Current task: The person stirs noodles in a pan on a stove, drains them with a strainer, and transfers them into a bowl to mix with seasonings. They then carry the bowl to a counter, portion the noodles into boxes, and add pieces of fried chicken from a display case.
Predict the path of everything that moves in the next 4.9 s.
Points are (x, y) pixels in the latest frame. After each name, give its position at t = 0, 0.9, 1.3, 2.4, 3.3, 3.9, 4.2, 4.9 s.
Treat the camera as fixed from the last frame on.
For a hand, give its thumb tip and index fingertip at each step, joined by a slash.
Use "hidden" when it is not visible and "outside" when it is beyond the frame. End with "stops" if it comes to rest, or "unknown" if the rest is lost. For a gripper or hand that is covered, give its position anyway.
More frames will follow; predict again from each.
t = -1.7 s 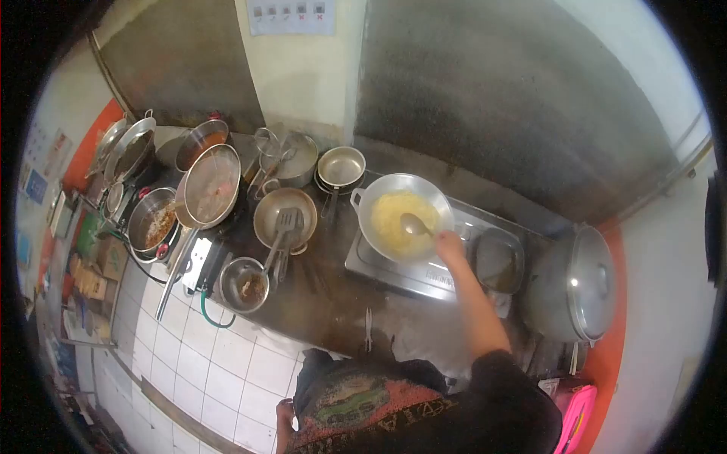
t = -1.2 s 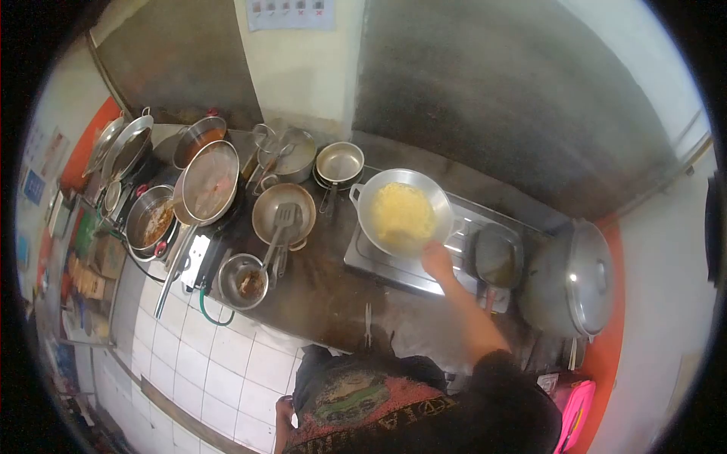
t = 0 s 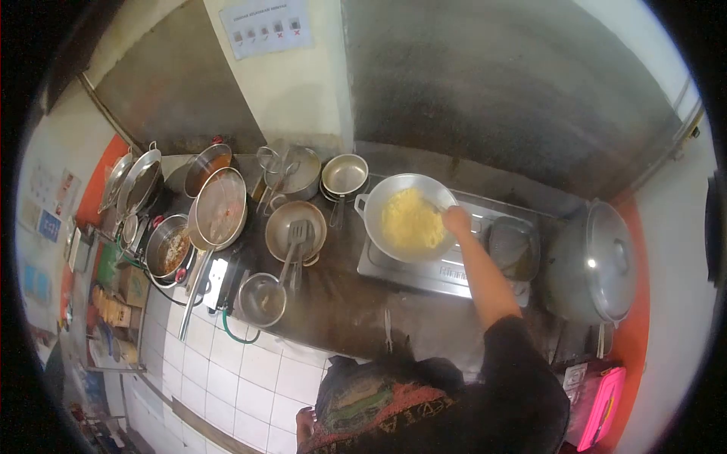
metal ladle: (433, 207) (427, 236) (420, 238) (436, 221) (449, 214) (453, 222) (447, 234) (429, 257)
left hand: (312, 410)/(314, 407) (320, 415)/(321, 415) (323, 415)/(322, 413) (323, 418)/(323, 414) (329, 416)/(329, 413) (314, 404)/(314, 400) (297, 391)/(298, 387) (289, 344)/(292, 342)
right hand: (447, 213)/(447, 213) (444, 242)/(444, 244) (436, 247)/(437, 245) (454, 228)/(457, 229) (466, 233)/(466, 234) (465, 243)/(466, 249) (458, 258)/(458, 263) (438, 293)/(433, 296)

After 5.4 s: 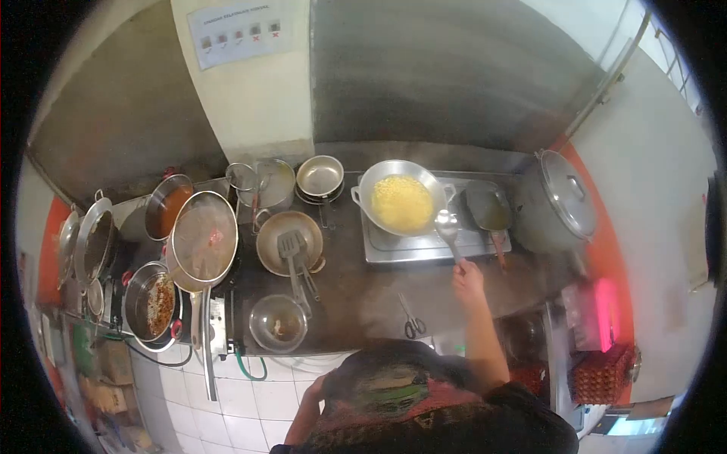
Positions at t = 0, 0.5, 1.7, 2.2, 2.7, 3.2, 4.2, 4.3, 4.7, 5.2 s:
metal ladle: (449, 232) (462, 230) (487, 263) (449, 253) (443, 244) (441, 246) (429, 243) (432, 244) (440, 244) (454, 234)
small metal saucepan: (319, 176) (319, 176) (319, 176) (319, 176) (319, 176) (319, 176) (292, 232) stops
left hand: (339, 376)/(344, 377) (361, 357)/(364, 358) (409, 270)/(404, 271) (349, 303)/(347, 304) (332, 215)/(324, 213) (326, 209)/(318, 207) (306, 276)/(296, 274) (305, 275)/(294, 271) (332, 212)/(316, 203) (332, 205)/(334, 208)
right hand: (463, 260)/(463, 263) (481, 258)/(481, 261) (506, 290)/(507, 289) (474, 278)/(476, 280) (469, 270)/(470, 274) (465, 274)/(468, 277) (452, 266)/(454, 267) (455, 269)/(457, 270) (461, 270)/(463, 273) (476, 263)/(478, 266)

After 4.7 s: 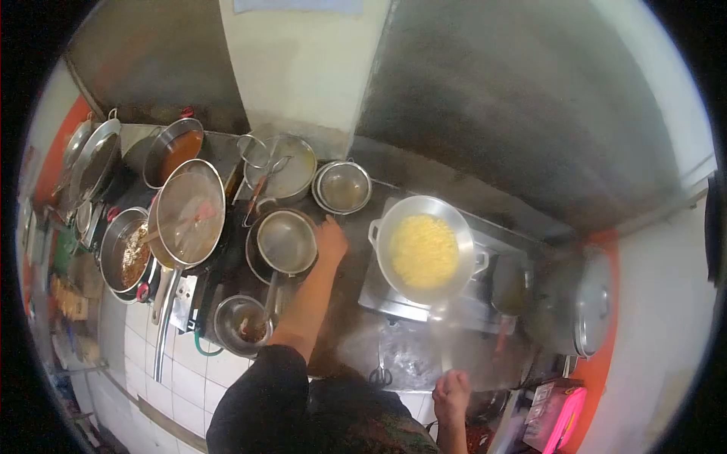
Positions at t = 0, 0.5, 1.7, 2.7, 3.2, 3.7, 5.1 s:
metal ladle: (444, 334) (465, 327) (453, 262) (461, 250) (447, 272) (448, 267) (444, 278)
small wire-handled mesh strainer: (343, 187) (344, 187) (450, 225) (449, 243) (446, 256) (438, 263) (440, 273)
yellow noodles: (424, 251) (424, 251) (427, 258) (422, 259) (419, 258) (423, 267) (419, 267)
left hand: (341, 234)/(327, 217) (345, 222)/(347, 226) (395, 264)/(387, 257) (404, 274)/(395, 273) (410, 285)/(394, 297) (407, 285)/(401, 300) (409, 296)/(406, 306)
right hand: (451, 373)/(452, 376) (471, 371)/(471, 374) (467, 278)/(463, 274) (470, 266)/(468, 266) (445, 281)/(445, 280) (466, 287)/(460, 286) (453, 300)/(448, 296)

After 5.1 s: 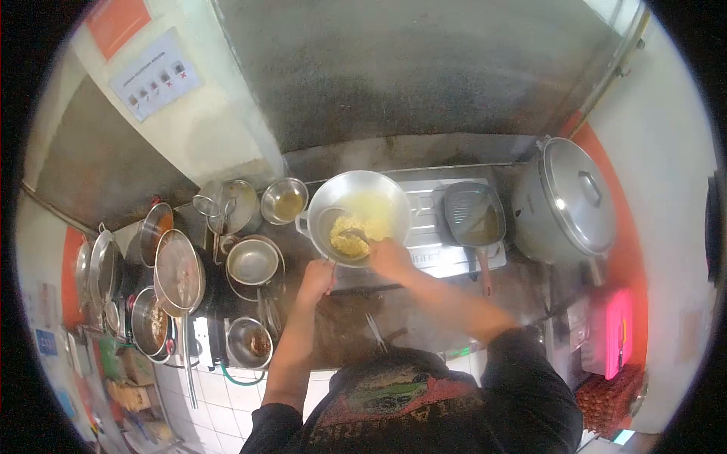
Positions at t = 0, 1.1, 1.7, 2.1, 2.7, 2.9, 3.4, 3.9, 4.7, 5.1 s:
metal ladle: (357, 235) (367, 233) (351, 233) (387, 189) (425, 205) (433, 205) (446, 222) (452, 226) (461, 236) (462, 240)
small wire-handled mesh strainer: (341, 232) (345, 230) (342, 232) (338, 204) (352, 226) (350, 203) (354, 227) (354, 193) (353, 169) (361, 230)
yellow noodles: (351, 236) (353, 232) (347, 229) (340, 198) (353, 220) (351, 194) (355, 220) (354, 184) (355, 157) (362, 222)
left hand: (333, 263)/(334, 273) (331, 262)/(335, 270) (332, 271)/(340, 275) (315, 256)/(324, 262) (339, 267)/(346, 276) (330, 261)/(338, 269) (347, 271)/(352, 281) (342, 255)/(348, 267) (340, 248)/(348, 255) (361, 272)/(363, 277)
right hand: (373, 251)/(372, 249) (371, 255)/(371, 258) (369, 256)/(370, 254) (418, 222)/(416, 211) (448, 240)/(443, 233) (456, 246)/(450, 235) (465, 259)/(461, 251) (470, 269)/(467, 259) (475, 285)/(475, 274) (479, 281)/(477, 271)

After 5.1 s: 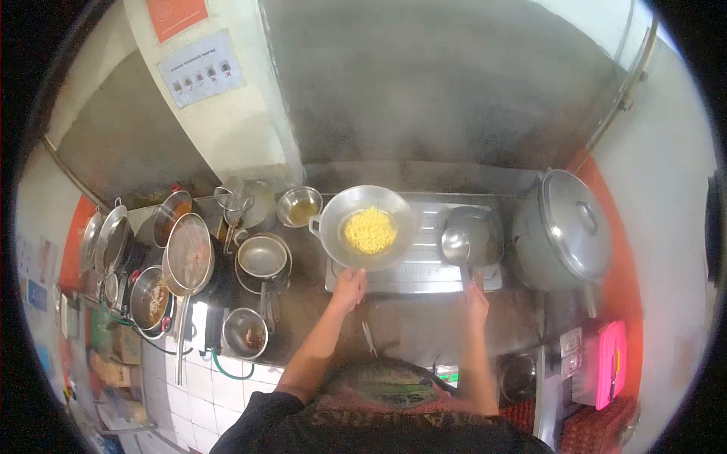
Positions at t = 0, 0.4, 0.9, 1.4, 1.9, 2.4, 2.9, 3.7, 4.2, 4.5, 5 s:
metal ladle: (458, 250) (458, 251) (455, 250) (434, 256) (416, 255) (411, 255) (407, 251) (446, 256) (457, 257) (458, 255) (450, 260)
small wire-handled mesh strainer: (368, 232) (366, 187) (350, 229) (227, 286) (213, 345) (205, 336) (201, 339) (344, 204) (367, 214) (393, 218) (367, 217)
yellow noodles: (369, 230) (376, 187) (365, 226) (292, 260) (232, 342) (250, 332) stops
left hand: (363, 269)/(364, 275) (358, 250)/(363, 260) (359, 268)/(361, 275) (295, 326)/(296, 328) (251, 374)/(251, 377) (241, 373)/(240, 374) (243, 371)/(246, 375) (333, 252)/(329, 255) (356, 256)/(357, 258) (369, 256)/(370, 265) (349, 261)/(352, 269)
right hand: (470, 288)/(470, 280) (468, 291)/(475, 278) (469, 287)/(471, 279) (456, 287)/(454, 284) (443, 284)/(445, 279) (437, 286)/(436, 282) (434, 284)/(436, 283) (461, 291)/(459, 285) (472, 294)/(469, 289) (472, 292)/(470, 287) (469, 293)/(464, 288)

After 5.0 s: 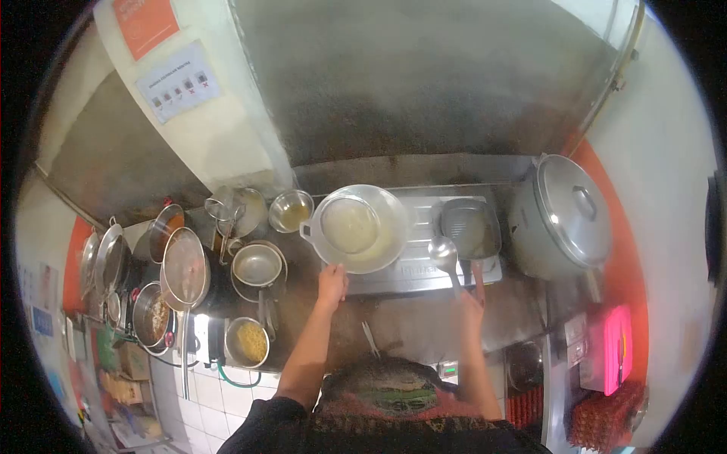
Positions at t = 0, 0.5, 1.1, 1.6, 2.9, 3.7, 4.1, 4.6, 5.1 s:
metal ladle: (444, 259) (430, 259) (369, 264) (355, 283) (397, 286) (343, 302) (278, 355) (232, 335) (228, 338)
small wire-handled mesh strainer: (350, 225) (269, 255) (239, 345) (231, 345) (290, 206) stops
left hand: (342, 266)/(345, 274) (273, 311)/(282, 315) (250, 384)/(252, 388) (249, 386)/(256, 385) (285, 233)/(288, 225) (320, 328)/(330, 330) (272, 397)/(274, 395) (243, 362)/(245, 361) (243, 364)/(244, 363)
right hand: (466, 292)/(461, 287) (451, 297)/(453, 284) (404, 296)/(401, 294) (390, 313)/(388, 310) (417, 321)/(416, 321) (368, 346)/(369, 334) (308, 370)/(309, 365) (238, 340)/(241, 338) (239, 351)/(240, 347)

